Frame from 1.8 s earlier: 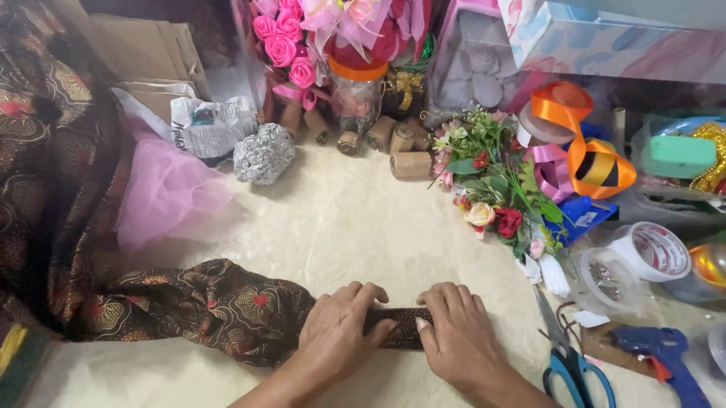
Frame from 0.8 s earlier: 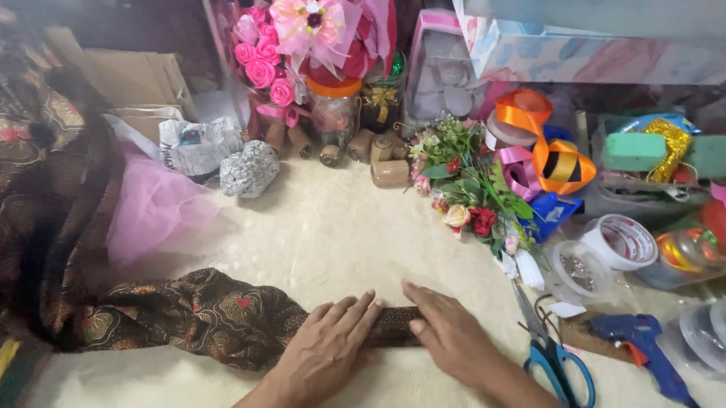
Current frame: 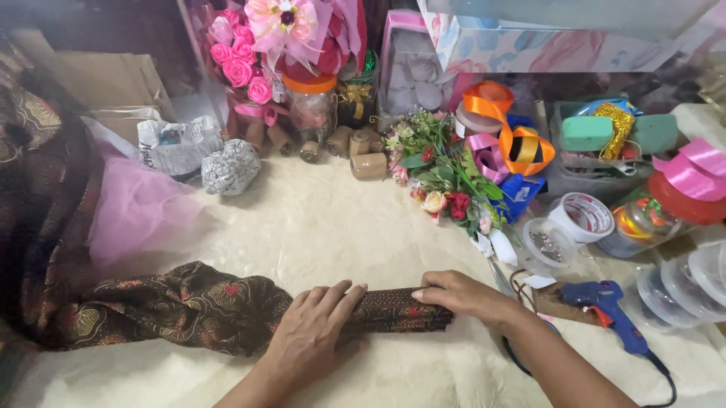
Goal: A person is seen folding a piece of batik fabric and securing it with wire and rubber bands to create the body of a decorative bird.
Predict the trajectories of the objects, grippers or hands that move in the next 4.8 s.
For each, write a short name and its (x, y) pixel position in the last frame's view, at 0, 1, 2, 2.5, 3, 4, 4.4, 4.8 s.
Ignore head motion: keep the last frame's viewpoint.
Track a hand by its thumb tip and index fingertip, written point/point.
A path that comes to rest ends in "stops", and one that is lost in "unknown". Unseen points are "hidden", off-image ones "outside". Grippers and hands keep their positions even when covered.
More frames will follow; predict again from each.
brown batik fabric: (225, 308) (212, 299) (154, 300) (218, 291) (392, 260) (334, 292) (321, 291) (292, 285)
left hand: (360, 339)/(362, 285) (359, 288)/(349, 281) (264, 310)/(253, 308) (379, 296)/(375, 201) (374, 296)/(378, 260) (301, 305)/(296, 284) (287, 299)/(307, 258) (391, 308)/(383, 263)
right hand: (415, 293)/(429, 303) (366, 286)/(350, 224) (382, 239)/(355, 233) (379, 258)/(379, 256) (411, 272)/(447, 221) (394, 288)/(402, 274) (392, 289)/(399, 274) (388, 287)/(404, 270)

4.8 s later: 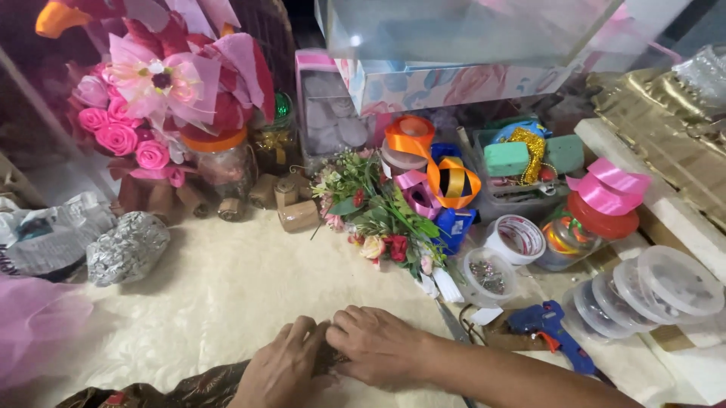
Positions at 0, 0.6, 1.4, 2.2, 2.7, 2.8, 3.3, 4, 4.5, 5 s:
brown batik fabric: (216, 388) (343, 349) stops
bright green foam block: (506, 158) (498, 157) (539, 95) (450, 129) (446, 134) stops
right hand: (326, 370)/(343, 344) (514, 166)/(508, 135) (536, 113)/(565, 94) (439, 147)/(471, 123) (511, 122)/(506, 127) (507, 146)/(497, 153) (505, 164)/(492, 169) (523, 160)/(525, 170) (508, 152)/(498, 154) (502, 159)/(498, 156)

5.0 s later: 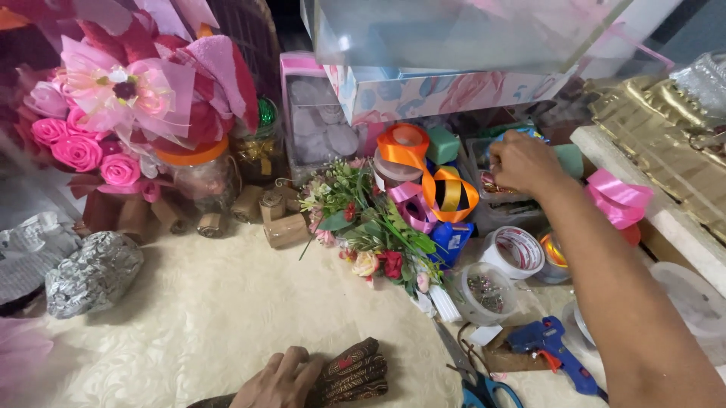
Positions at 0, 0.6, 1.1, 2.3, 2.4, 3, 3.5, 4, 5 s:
brown batik fabric: (344, 375) (344, 377) (346, 377) outside outside outside outside outside outside
pink rubber band: hidden hidden (509, 153) (428, 219) (421, 231) (373, 305) (420, 374) (358, 389) (352, 345)
left hand: (335, 404)/(327, 357) outside/(328, 360) (334, 406)/(330, 356) outside/(335, 360) outside/(334, 362) (352, 400)/(344, 360) (355, 404)/(349, 373) outside/(347, 375) (309, 362)/(310, 344)
right hand: (502, 170)/(496, 167) (493, 182)/(491, 181) (513, 148)/(511, 150) (418, 204)/(410, 198) (384, 233)/(374, 231) (376, 308)/(346, 287) (418, 391)/(426, 375) outside/(374, 359) (401, 383)/(399, 340)

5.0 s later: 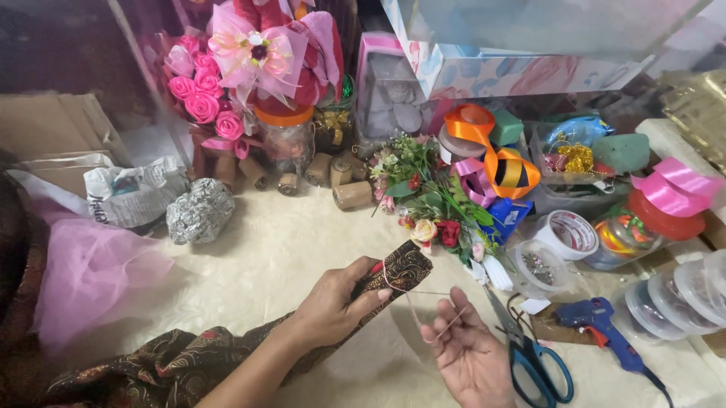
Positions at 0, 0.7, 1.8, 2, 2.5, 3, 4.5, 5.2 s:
brown batik fabric: (210, 360) (206, 358) (272, 333) (281, 326) (379, 323) hidden (207, 373) (259, 370)
pink rubber band: (411, 294) (400, 296) (430, 326) (420, 317) (437, 319) hidden (438, 328) hidden
small clear tub of gold wire ties and rubber bands: (569, 160) (569, 160) (569, 160) (569, 160) (569, 160) (569, 160) (314, 251) (313, 251)
left hand: (387, 290)/(384, 279) (385, 290)/(384, 280) (412, 329)/(416, 311) (399, 316)/(405, 304) (367, 362)/(353, 312) unknown
right hand: (454, 330)/(454, 293) (467, 313)/(464, 321) (428, 310)/(430, 312) (433, 309)/(431, 287) (446, 305)/(446, 291) (472, 289)/(461, 271) (348, 288)/(336, 282) (320, 297)/(322, 276)

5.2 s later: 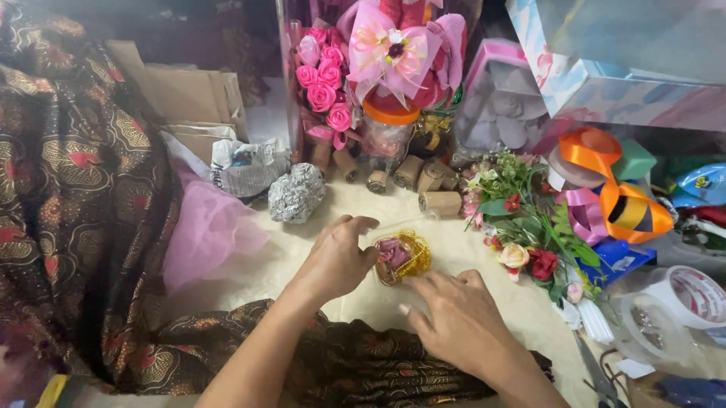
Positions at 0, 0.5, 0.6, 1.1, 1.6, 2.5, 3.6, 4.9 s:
small clear tub of gold wire ties and rubber bands: (399, 256) (395, 242) (395, 242) (390, 250) (391, 254) (394, 253) stops
left hand: (376, 249)/(374, 226) (370, 249)/(373, 225) (369, 248)/(371, 224) (370, 247)/(371, 216) (374, 247)/(381, 239) stops
right hand: (404, 306)/(406, 284) (386, 275)/(383, 274) (388, 273)/(386, 274) (405, 259)/(396, 256) (399, 251)/(390, 246) (418, 223)/(408, 234) (408, 232)/(399, 231) (516, 276)/(505, 265)

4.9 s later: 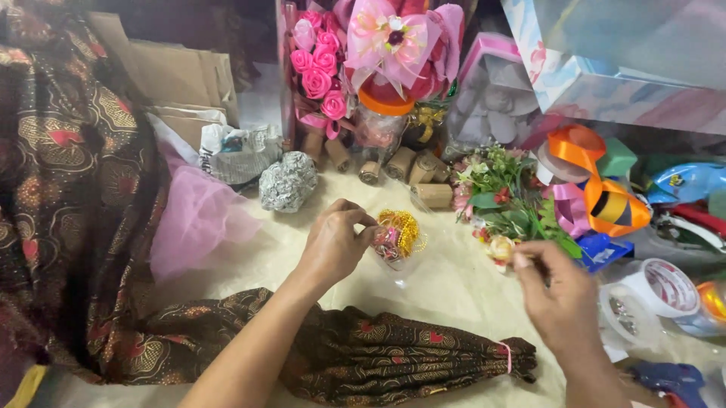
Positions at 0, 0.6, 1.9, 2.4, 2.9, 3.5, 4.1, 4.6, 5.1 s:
brown batik fabric: (329, 351) (329, 351) (316, 349) (303, 344) (300, 342) (296, 342) (321, 352) (338, 356) (296, 342)
pink rubber band: (507, 358) hidden (529, 363) (526, 363) (524, 364) (526, 361) (539, 367) (533, 364) (527, 361)
small clear tub of gold wire ties and rubber bands: (396, 238) (393, 239) (679, 205) (686, 198) (715, 215) stops
yellow rubber band: (507, 261) (450, 293) (450, 293) (450, 293) (444, 292) (450, 271) (491, 311) (552, 358) (671, 405)
yellow rubber band: (507, 261) (450, 294) (450, 294) (450, 294) (445, 293) (450, 273) (462, 293) stops
left hand: (375, 228)/(375, 228) (364, 225)/(368, 218) outside/(458, 319) (421, 353)/(437, 337) (443, 379)/(433, 341) (444, 378)/(435, 339) (470, 398)/(462, 314) (523, 349)/(509, 359) outside/(450, 319)
right hand: (513, 265)/(502, 254) (423, 220)/(417, 199) (719, 217)/outside (684, 195)/(722, 188) (467, 284)/(451, 274) (463, 269)/(461, 271) (510, 312)/(509, 316) (627, 378)/(622, 381) outside/(645, 350)

